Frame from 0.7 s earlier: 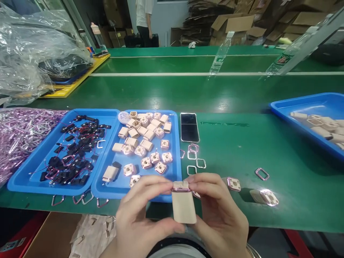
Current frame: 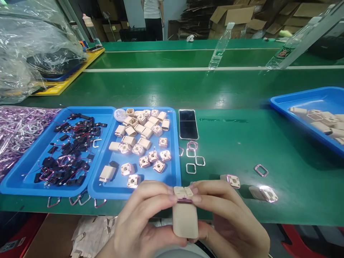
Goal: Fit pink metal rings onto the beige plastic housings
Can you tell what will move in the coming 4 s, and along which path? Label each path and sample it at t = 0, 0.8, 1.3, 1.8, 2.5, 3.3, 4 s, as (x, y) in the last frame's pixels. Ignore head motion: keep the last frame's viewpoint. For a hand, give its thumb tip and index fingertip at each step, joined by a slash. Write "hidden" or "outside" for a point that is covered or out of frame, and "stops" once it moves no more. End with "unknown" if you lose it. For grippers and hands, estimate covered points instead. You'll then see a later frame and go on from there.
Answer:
beige housing with pink ring: (185, 214) (186, 209) (188, 207) (185, 235) (188, 233) (183, 227) (185, 193)
left hand: (188, 247)/(178, 199) (181, 206)/(181, 194) (185, 209)/(190, 199) (190, 231)/(190, 224) unknown
right hand: (190, 219)/(190, 201) (185, 231)/(193, 198) (182, 229)/(196, 200) (184, 253)/(193, 223) (183, 247)/(195, 229) (177, 250)/(189, 224) (184, 204)/(186, 181)

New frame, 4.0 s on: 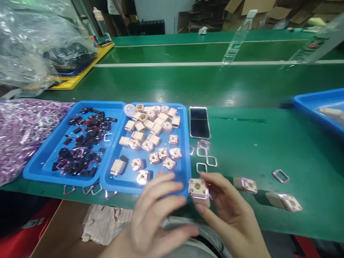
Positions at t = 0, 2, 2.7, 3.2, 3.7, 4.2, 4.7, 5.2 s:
beige housing with pink ring: (199, 192) (166, 181) (166, 181) (168, 180) (170, 179) hidden hidden hidden
beige housing with pink ring: hidden (133, 158) (139, 117) (148, 107) (150, 112) (173, 150) (214, 188) (214, 179)
left hand: (183, 211)/(176, 198) (120, 156)/(141, 152) (144, 115)/(140, 112) (148, 106)/(147, 107) (151, 112)/(149, 109) (178, 152)/(181, 147) (201, 188)/(200, 165) (203, 183)/(203, 171)
right hand: (197, 203)/(201, 180) (180, 186)/(175, 177) (174, 182)/(165, 175) unknown

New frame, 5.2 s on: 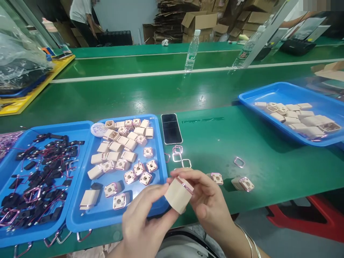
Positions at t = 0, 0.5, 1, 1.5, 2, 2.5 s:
beige housing with pink ring: (179, 194) (179, 194) (177, 192) (177, 217) (172, 230) (177, 207)
left hand: (174, 198)/(170, 188) (167, 204)/(181, 201) (171, 207)/(174, 207) (182, 239)/(169, 206) (175, 253)/(153, 225) (174, 220)/(169, 194)
right hand: (196, 209)/(184, 175) (187, 192)/(181, 179) (183, 207)/(181, 173) (172, 251)/(177, 199) outside/(168, 221) (175, 222)/(179, 199)

